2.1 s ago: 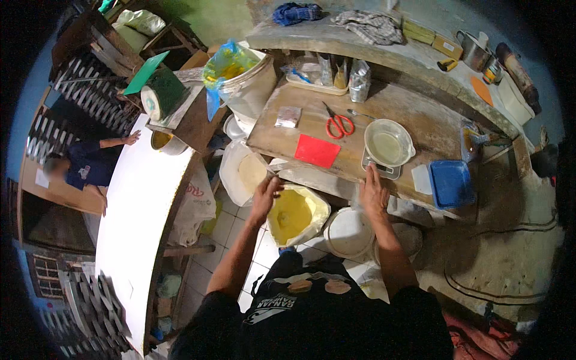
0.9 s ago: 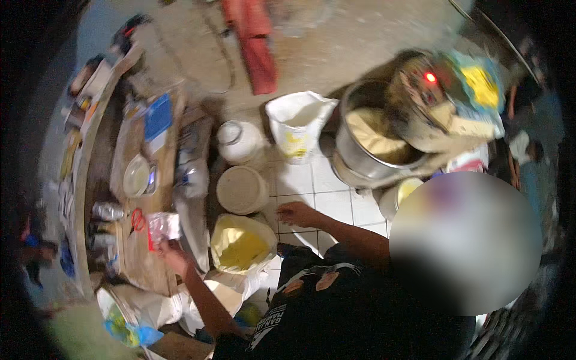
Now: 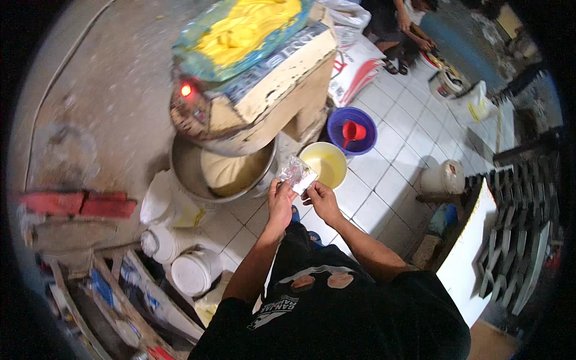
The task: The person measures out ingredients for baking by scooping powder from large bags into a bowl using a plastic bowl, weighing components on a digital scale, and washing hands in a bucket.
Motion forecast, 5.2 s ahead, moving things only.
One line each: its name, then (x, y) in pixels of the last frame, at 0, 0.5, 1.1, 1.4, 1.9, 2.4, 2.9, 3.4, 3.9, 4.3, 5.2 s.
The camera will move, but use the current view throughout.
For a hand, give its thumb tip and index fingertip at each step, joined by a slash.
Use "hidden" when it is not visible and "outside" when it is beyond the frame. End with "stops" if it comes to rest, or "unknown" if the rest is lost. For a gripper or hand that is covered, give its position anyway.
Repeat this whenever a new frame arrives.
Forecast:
small silver sachet: (296, 175) (321, 168) (319, 176) (318, 178) (323, 173) (319, 180) (364, 177) (436, 179) hidden hidden hidden
left hand: (287, 183)/(287, 177) (308, 181)/(306, 182) (304, 210)/(302, 212) (310, 201)/(310, 203) (319, 178)/(321, 184) (314, 182)/(314, 187) (312, 188)/(311, 193) (331, 190)/(329, 194) (400, 177)/(396, 179) (356, 193)/(351, 196) (292, 308)/(295, 306)
right hand: (309, 188)/(305, 193) (325, 175)/(324, 181) (320, 183)/(322, 184) (323, 189)/(323, 190) (325, 185)/(324, 190) (324, 180)/(323, 185) (365, 186)/(362, 188) (431, 187)/(429, 188) (429, 188)/(426, 193) (406, 194)/(404, 196) (338, 215)/(347, 217)

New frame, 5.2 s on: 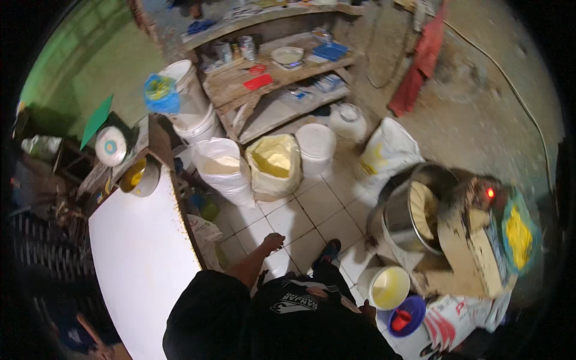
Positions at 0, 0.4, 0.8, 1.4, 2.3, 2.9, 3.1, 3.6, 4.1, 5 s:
blue-edged foil pouch: hidden (211, 65) (211, 65) (211, 65) (245, 57) (289, 48) (298, 42) (299, 47) (297, 45) (295, 39)
left hand: (284, 237)/(283, 240) (264, 218)/(264, 223) (245, 205)/(246, 208) (212, 80)/(207, 81) (245, 57)/(243, 62) (271, 47)/(267, 45) (259, 77)/(252, 75) (283, 189)/(284, 195) (270, 185)/(271, 190) (275, 190)/(276, 195)
right hand: (367, 298)/(361, 306) (371, 231)/(370, 231) (347, 154)/(346, 153) (352, 168)/(348, 173) (281, 81)/(273, 88) (299, 45)/(286, 48) (310, 34)/(303, 40) (301, 39)/(303, 42) (298, 36)/(299, 39) (297, 29)/(298, 34)

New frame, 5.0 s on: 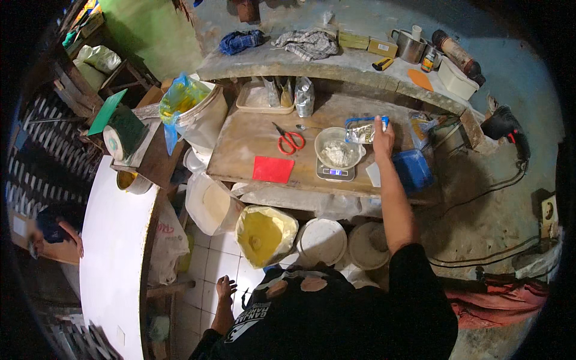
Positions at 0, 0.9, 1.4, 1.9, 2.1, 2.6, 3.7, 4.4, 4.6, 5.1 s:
blue-edged foil pouch: (364, 130) (362, 136) (369, 130) (367, 133) (377, 133) (377, 131) (367, 131) (366, 132) (369, 129) (370, 128)
right hand: (377, 117)/(378, 121) (376, 122)/(375, 128) (387, 116)/(384, 123) (380, 120)/(381, 126) (394, 123)/(393, 130) (394, 122)/(389, 125) (381, 117)/(381, 123) (379, 118)/(379, 126) (384, 116)/(387, 124) (386, 115)/(388, 122)

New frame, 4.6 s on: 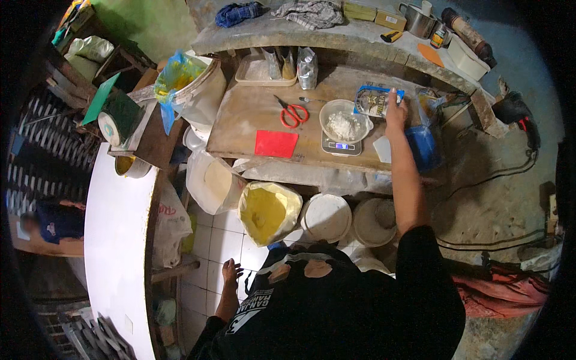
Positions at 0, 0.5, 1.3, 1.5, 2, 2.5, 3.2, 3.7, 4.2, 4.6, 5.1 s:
blue-edged foil pouch: (377, 102) (378, 101) (275, 171) (259, 177) (249, 167) (234, 88) (249, 76) stops
white bucket lid: (375, 221) (375, 221) (375, 221) (375, 221) (375, 221) (375, 221) (375, 221) (375, 221) (374, 219) (375, 219) (340, 220)
round flour-dusted metal bowl: (386, 213) (386, 213) (386, 213) (386, 213) (386, 213) (386, 213) (386, 213) (386, 213) (386, 211) (389, 209) (351, 209)
left hand: (232, 258)/(233, 259) (232, 259)/(233, 259) (277, 198)/(266, 180) (259, 190)/(259, 181) (243, 176)/(244, 169) (187, 188)/(191, 188) (220, 175)/(218, 161) (287, 133)/(276, 114) (275, 132)/(265, 115) (277, 132)/(268, 116) (280, 131)/(272, 117)
right hand: (393, 90)/(395, 97) (395, 89)/(397, 96) (298, 165)/(278, 166) (284, 177)/(272, 182) (251, 156)/(256, 157) (241, 84)/(249, 88) (260, 192)/(265, 187) (333, 251)/(332, 251) (363, 242)/(366, 248) (363, 243)/(367, 247) (331, 243)/(338, 247)

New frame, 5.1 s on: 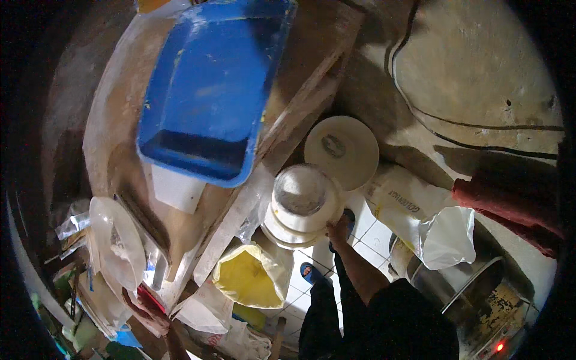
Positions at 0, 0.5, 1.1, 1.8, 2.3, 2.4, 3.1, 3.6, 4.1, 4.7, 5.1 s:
round flour-dusted metal bowl: (300, 190) (291, 201) stops
metal scoop: (333, 147) (333, 147) (330, 146) (328, 152) (352, 153) (353, 154) (390, 154) (308, 111) (123, 160) (119, 162) (120, 166)
left hand: (139, 297)/(125, 288) (135, 298)/(119, 293) (133, 298)/(116, 295) (131, 290)/(113, 288) (142, 301)/(126, 292) (142, 303)/(126, 294) (144, 292)/(128, 288) (172, 336)/(154, 333) (289, 354)/(290, 355) (285, 332)/(284, 330) (277, 316)/(275, 313)
right hand: (331, 223)/(341, 215) (337, 166)/(338, 162) (327, 156)/(336, 156) (333, 154)/(338, 148) (361, 155)/(369, 150) (366, 158)/(373, 153) (395, 172)/(398, 171) (363, 143)/(358, 138) (112, 155)/(114, 147) (90, 145)/(91, 137) (97, 141)/(97, 130)

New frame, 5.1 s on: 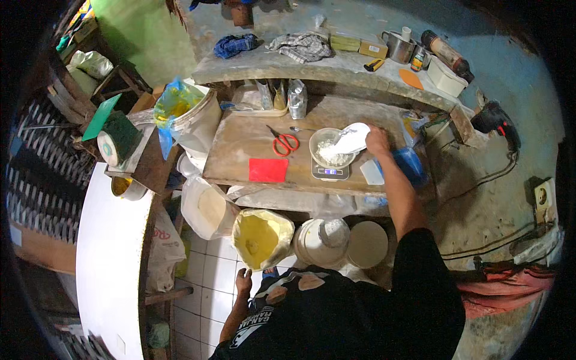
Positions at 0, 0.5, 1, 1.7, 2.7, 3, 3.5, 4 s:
metal scoop: (352, 139) (351, 143) (355, 142) (361, 137) (357, 136) (366, 136) stops
left hand: (256, 269)/(250, 267) (249, 280)/(244, 281) (248, 279)/(245, 280) (250, 279)/(248, 280) (243, 282)/(242, 283) stops

